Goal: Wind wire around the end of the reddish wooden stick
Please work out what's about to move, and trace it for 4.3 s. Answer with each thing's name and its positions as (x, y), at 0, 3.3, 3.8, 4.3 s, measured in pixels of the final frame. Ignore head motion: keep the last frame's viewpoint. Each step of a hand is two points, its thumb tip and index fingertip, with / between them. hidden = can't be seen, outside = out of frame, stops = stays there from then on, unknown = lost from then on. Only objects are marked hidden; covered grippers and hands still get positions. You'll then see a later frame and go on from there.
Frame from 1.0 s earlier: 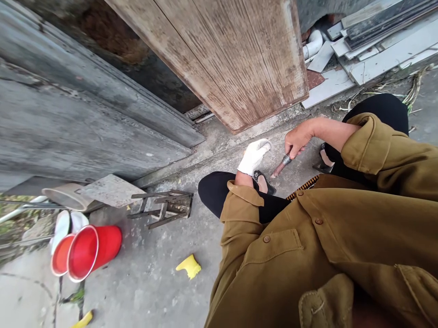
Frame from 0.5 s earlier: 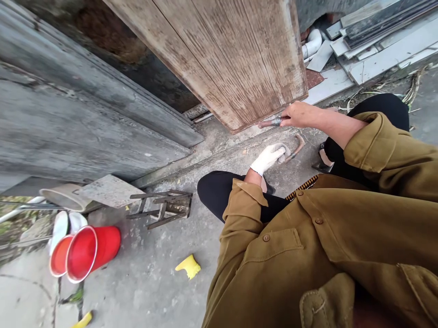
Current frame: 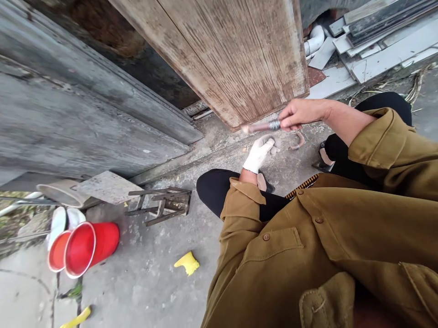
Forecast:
reddish wooden stick: (279, 125) (277, 114) (283, 120) (297, 140)
thin grey metal wire: (274, 125) (271, 113) (277, 119) (294, 142)
left hand: (280, 136)/(279, 142) (281, 144)/(282, 148) (287, 148)/(287, 152) (286, 153)/(285, 155)
right hand: (277, 128)/(284, 134) (276, 119)/(283, 123) (283, 124)/(288, 128) (300, 143)/(304, 142)

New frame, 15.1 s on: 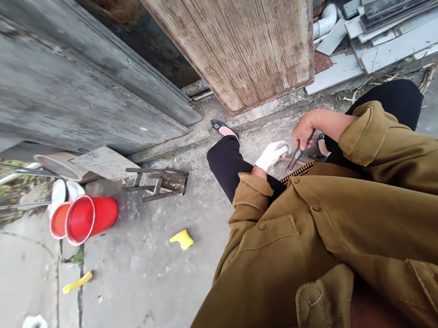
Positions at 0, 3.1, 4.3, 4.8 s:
thin grey metal wire: (298, 154) (274, 95) (286, 121) (276, 103)
left hand: (291, 146)/(287, 149) (282, 136)/(284, 143) (277, 137)/(278, 144) (276, 135)/(277, 142)

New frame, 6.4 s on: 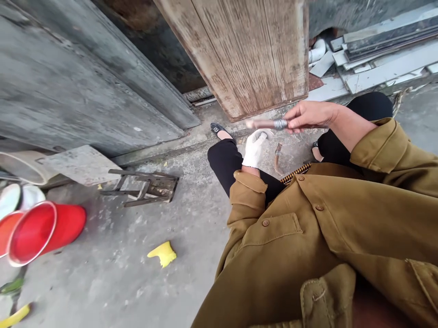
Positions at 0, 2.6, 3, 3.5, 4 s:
reddish wooden stick: (286, 124) (288, 134) (288, 132) (287, 130) (285, 130)
thin grey metal wire: (280, 124) (283, 134) (282, 132) (281, 130) (279, 130)

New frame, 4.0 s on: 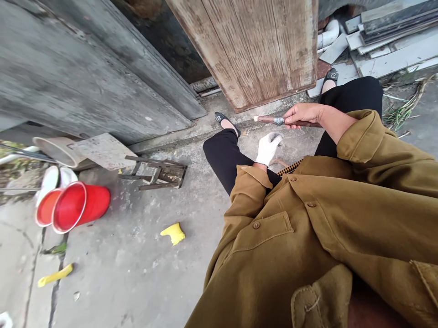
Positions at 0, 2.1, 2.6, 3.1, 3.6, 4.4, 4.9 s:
reddish wooden stick: (285, 121) (284, 118) (293, 124) (287, 124) (302, 132) (296, 117) (302, 129)
thin grey metal wire: (279, 120) (279, 117) (287, 126) (281, 124) (296, 137) (289, 118) (295, 133)
left hand: (281, 137)/(282, 138) (288, 143)/(288, 144) (281, 139)/(281, 143) (280, 133)/(281, 137) (285, 145)/(285, 146) unknown
right hand: (280, 125)/(288, 128) (284, 122)/(287, 125) (294, 128)/(292, 127) (285, 129)/(282, 130) (302, 137)/(301, 137) (294, 121)/(295, 121) (301, 135)/(301, 134)

